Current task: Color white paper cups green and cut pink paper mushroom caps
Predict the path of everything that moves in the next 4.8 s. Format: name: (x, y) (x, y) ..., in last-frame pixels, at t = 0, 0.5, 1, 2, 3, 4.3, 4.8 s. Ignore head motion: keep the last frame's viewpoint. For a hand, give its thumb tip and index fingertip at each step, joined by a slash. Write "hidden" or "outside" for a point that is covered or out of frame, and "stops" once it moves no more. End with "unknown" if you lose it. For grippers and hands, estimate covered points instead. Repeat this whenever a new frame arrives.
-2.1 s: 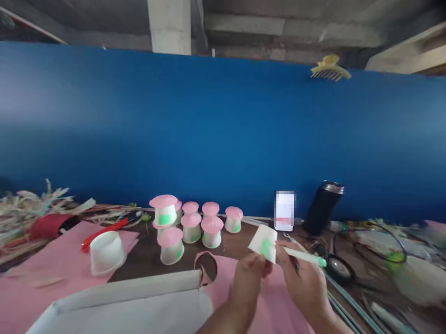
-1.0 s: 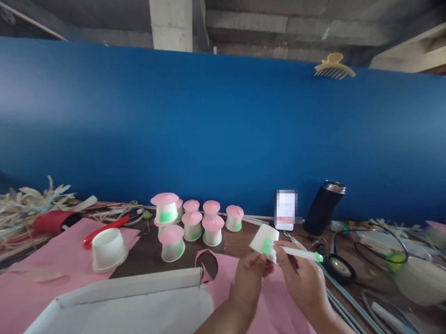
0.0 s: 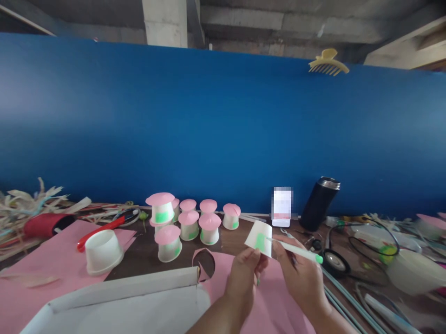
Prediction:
white paper cup with green coloring: (260, 238) (261, 240) (260, 239) (277, 246) (267, 240) (262, 239) (261, 239)
white marker with green end: (298, 250) (296, 249) (293, 250) (301, 248) (315, 247) (299, 250) (294, 251)
left hand: (260, 247)/(265, 256) (262, 249)/(270, 255) (262, 249)/(266, 258) (267, 256)/(267, 255) (271, 255)/(266, 256) stops
right hand: (276, 244)/(274, 239) (276, 243)/(272, 240) (274, 245)/(271, 243) (290, 234)/(279, 227) (302, 231)/(300, 225) (278, 243)/(273, 240) (274, 247)/(270, 245)

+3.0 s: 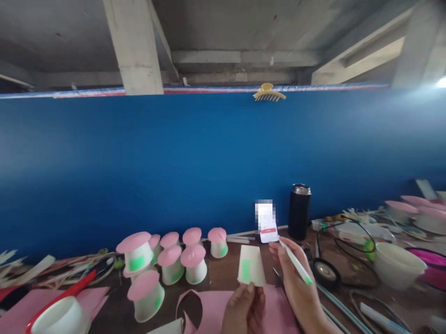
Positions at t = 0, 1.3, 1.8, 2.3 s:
white marker with green end: (295, 263) (279, 271) (276, 273) (275, 275)
right hand: (280, 247)/(279, 241) (259, 268)/(256, 264) (256, 273)/(254, 270) (254, 278)/(254, 277)

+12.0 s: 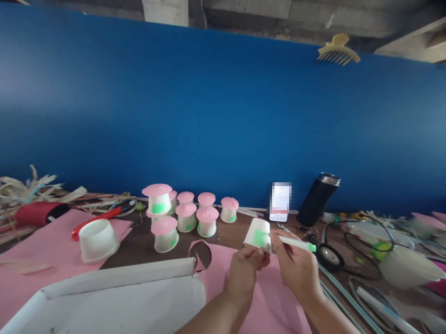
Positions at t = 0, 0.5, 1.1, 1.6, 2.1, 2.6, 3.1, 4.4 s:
white marker with green end: (295, 243) (289, 239) (290, 241) (305, 246) (296, 247) (291, 246) stops
left hand: (265, 246)/(268, 255) (263, 244)/(266, 252) (263, 245)/(266, 248) (263, 244)/(263, 251) stops
right hand: (275, 236)/(270, 234) (270, 239)/(268, 241) (270, 240)/(269, 241) (280, 239)/(276, 238) (274, 243)/(271, 244) (271, 243)/(268, 243) stops

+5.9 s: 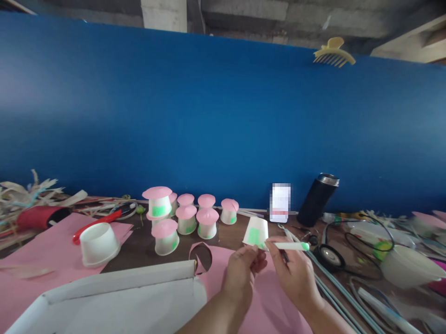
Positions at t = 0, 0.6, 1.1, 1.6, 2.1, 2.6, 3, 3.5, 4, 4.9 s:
white marker with green end: (289, 246) (289, 246) (288, 247) (300, 250) (292, 248) (293, 246) (294, 243) (295, 245) stops

